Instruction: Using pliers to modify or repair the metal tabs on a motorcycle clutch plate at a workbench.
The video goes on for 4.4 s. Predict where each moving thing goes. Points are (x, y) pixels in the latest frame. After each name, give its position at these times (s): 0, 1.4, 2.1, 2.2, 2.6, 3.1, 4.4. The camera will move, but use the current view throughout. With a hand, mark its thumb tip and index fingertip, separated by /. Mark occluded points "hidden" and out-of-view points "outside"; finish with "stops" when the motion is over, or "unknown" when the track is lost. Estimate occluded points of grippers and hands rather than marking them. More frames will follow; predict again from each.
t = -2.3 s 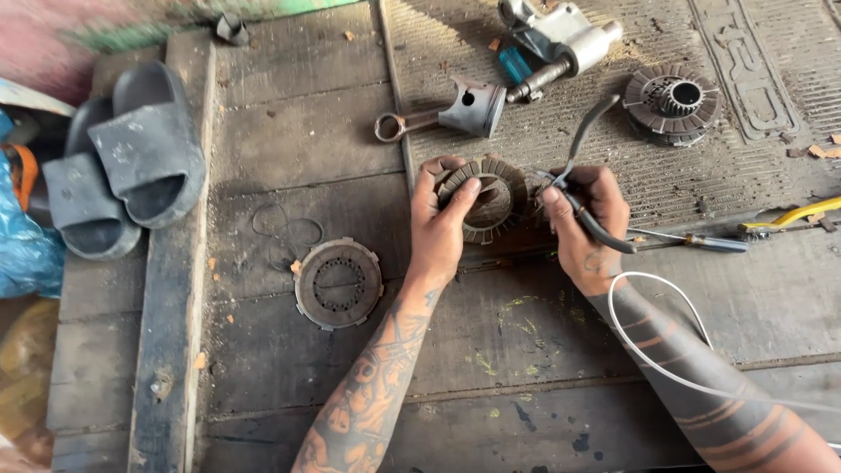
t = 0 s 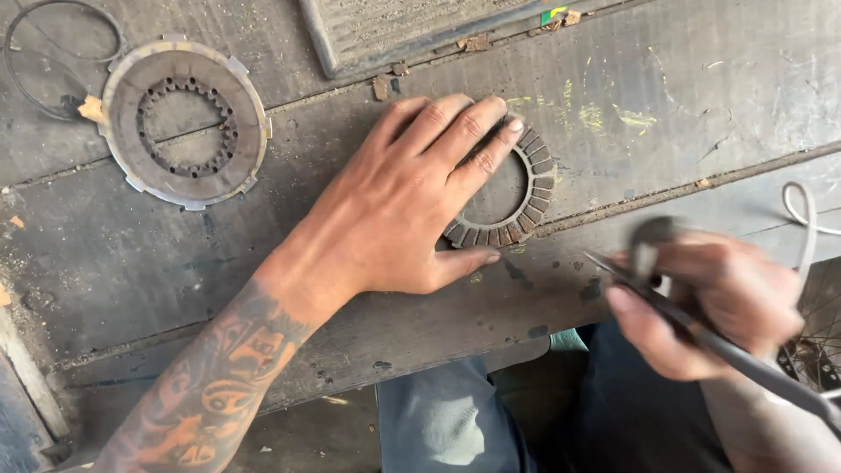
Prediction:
segmented clutch friction plate: (489, 181) (468, 161) (475, 166) (475, 164) (473, 162) (463, 155) (454, 169)
black-handled pliers: (670, 302) (577, 227) (578, 225) (577, 224) (593, 224) (562, 224) (533, 216)
left hand: (498, 265)/(516, 123) (480, 233)/(505, 113) (481, 231)/(505, 112) (479, 231)/(505, 111) (469, 230)/(504, 118) (485, 225)/(511, 108) (496, 226)/(525, 122)
right hand: (619, 280)/(643, 250) (547, 237)/(565, 220) (548, 232)/(559, 217) (546, 231)/(559, 216) (557, 225)/(573, 209) (536, 235)/(553, 213) (524, 235)/(534, 207)

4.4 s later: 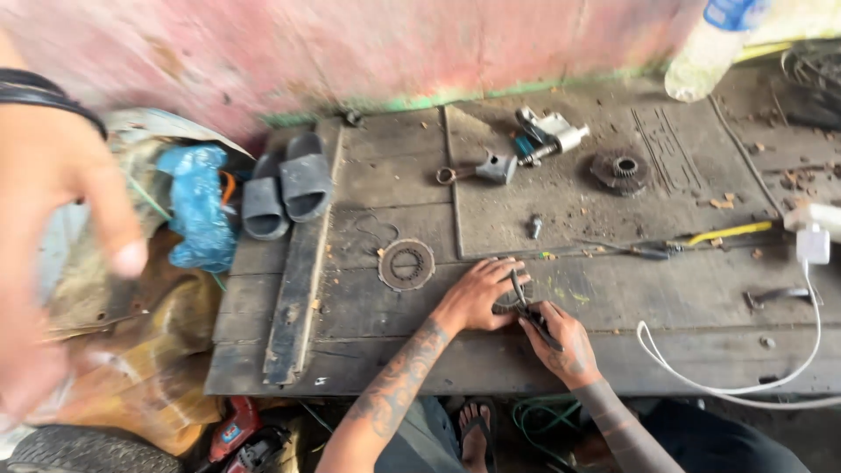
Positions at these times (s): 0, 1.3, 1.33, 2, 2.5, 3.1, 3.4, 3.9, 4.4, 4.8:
segmented clutch friction plate: (499, 292) (494, 296) (494, 297) (494, 295) (503, 284) (506, 273) (507, 276) (509, 281) (513, 287) (506, 283)
black-handled pliers: (528, 313) (529, 308) (529, 310) (527, 303) (546, 295) (549, 309) (544, 307) (534, 299) stops
left hand: (515, 320)/(529, 280) (514, 316)/(500, 270) (514, 317)/(499, 271) (513, 312)/(503, 271) (515, 318)/(523, 268) (504, 291)/(512, 278) (512, 302)/(514, 274) (512, 300)/(520, 272) (511, 301)/(519, 275) (506, 294)/(517, 275)
right hand: (523, 319)/(529, 310) (521, 317)/(527, 304) (520, 318)/(527, 305) (525, 314)/(528, 305) (536, 299)/(541, 295) (533, 311)/(541, 306) (531, 309)/(538, 306) (526, 308)/(539, 303) stops

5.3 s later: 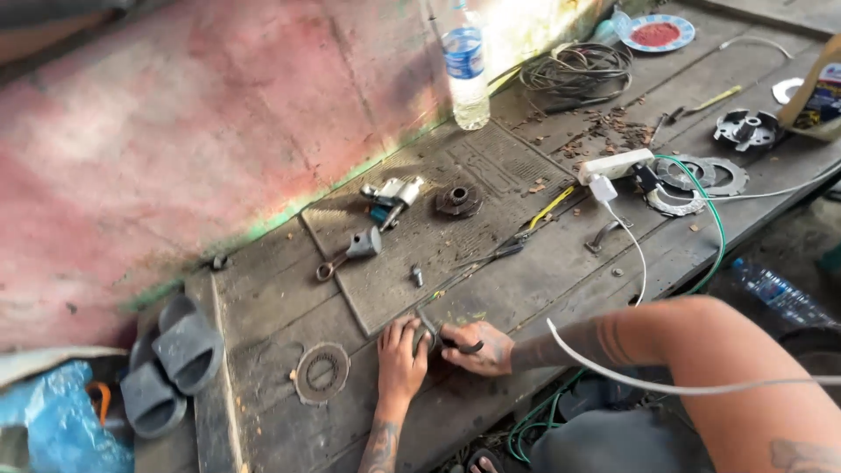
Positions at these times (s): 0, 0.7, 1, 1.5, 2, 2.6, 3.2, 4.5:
black-handled pliers: (447, 340) (449, 336) (438, 343) (481, 321) (471, 334) (515, 301) (491, 276) hidden
left hand: (426, 335)/(423, 324) (425, 340)/(419, 322) (427, 339)/(419, 322) (434, 332)/(424, 303) (442, 365)/(430, 309) (442, 355)/(427, 305) (442, 361)/(429, 310) (436, 360)/(427, 311)
right hand: (440, 353)/(450, 345) (455, 341)/(466, 339) (449, 348)/(461, 348) (470, 329)/(471, 325) (462, 344)/(466, 332) (504, 300)/(499, 294) (477, 285)/(467, 281) (536, 155)/(525, 155)

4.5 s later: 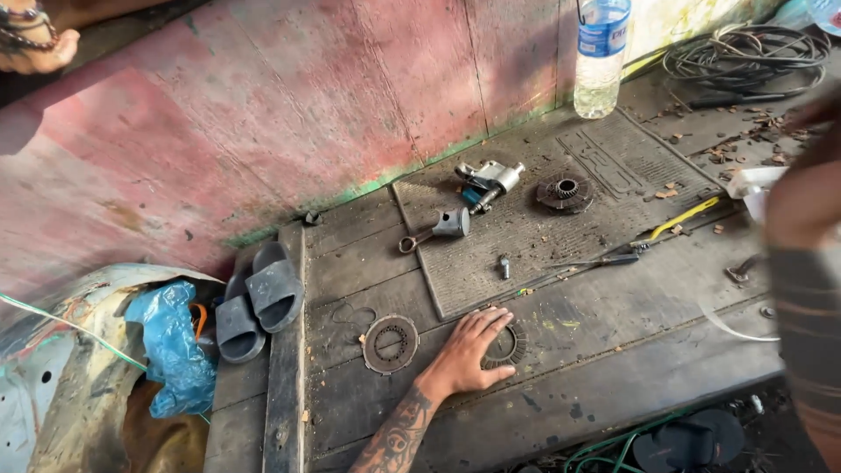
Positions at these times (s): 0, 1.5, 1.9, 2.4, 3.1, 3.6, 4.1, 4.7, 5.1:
black-handled pliers: hidden (548, 337) (548, 339) (544, 345) (541, 357) (535, 353) (532, 337) (516, 312) (526, 319)
left hand: (515, 370)/(513, 314) (507, 380)/(519, 323) (510, 361)/(512, 352) (516, 365)/(520, 355) (511, 355)/(511, 356) (504, 348)/(507, 350) (493, 326)/(498, 330) stops
right hand: (701, 154)/(685, 153) (528, 348)/(525, 339) (532, 348)/(529, 340) (526, 354)/(527, 343) (709, 254)/(737, 227) (669, 307)/(671, 263) (533, 355)/(530, 327) (499, 319)/(495, 318) (507, 328)/(503, 321)

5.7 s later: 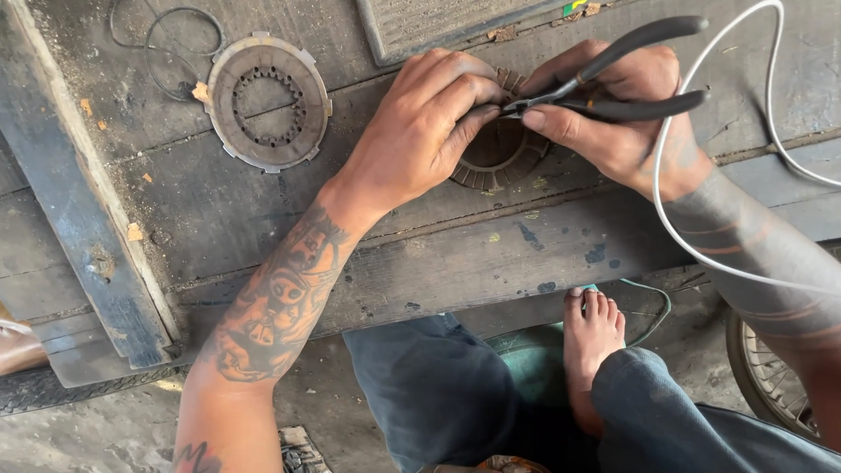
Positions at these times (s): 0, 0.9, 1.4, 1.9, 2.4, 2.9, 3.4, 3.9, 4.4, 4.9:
black-handled pliers: (585, 92) (609, 110) (586, 124) (581, 126) (577, 125) (587, 139) (587, 134) stops
left hand: (498, 111)/(494, 103) (521, 209)/(534, 70) (519, 202)/(529, 79) (517, 202)/(530, 76) (514, 202)/(531, 73) (513, 193)/(530, 77) stops
right hand: (526, 112)/(529, 91) (563, 128)/(566, 127) (535, 145)/(542, 139) (530, 157)/(531, 139) (528, 168)/(525, 139) (525, 155)/(531, 152) (523, 153)/(528, 148) (525, 152)/(529, 149) stops

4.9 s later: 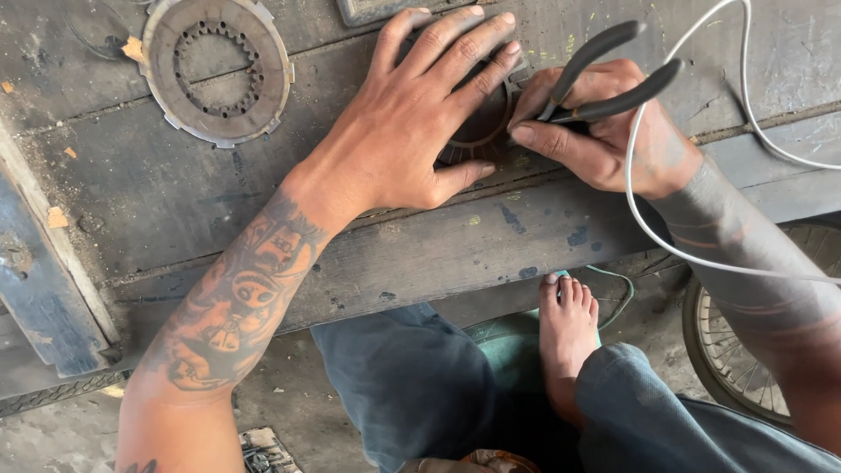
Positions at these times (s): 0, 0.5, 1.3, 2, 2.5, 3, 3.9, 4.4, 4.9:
segmented clutch friction plate: (473, 108) (473, 108) (465, 105) (486, 92) (519, 120) (519, 120) (519, 120) (469, 104) (460, 108)
black-handled pliers: (573, 102) (575, 106) (570, 101) (584, 83) (563, 75) (554, 80) (610, 58) (578, 92) (552, 116)
left hand: (493, 169)/(519, 50) (493, 168)/(519, 48) (488, 165)/(513, 40) (536, 180)/(522, 97) (759, 129)/outside unknown
right hand: (512, 127)/(518, 129) (512, 127)/(516, 129) (509, 128)/(505, 117) (519, 115)/(517, 109) (509, 109)/(520, 105) (522, 114)/(521, 109) (596, 90)/(548, 90) (518, 122)/(537, 121) (501, 139)/(505, 132)

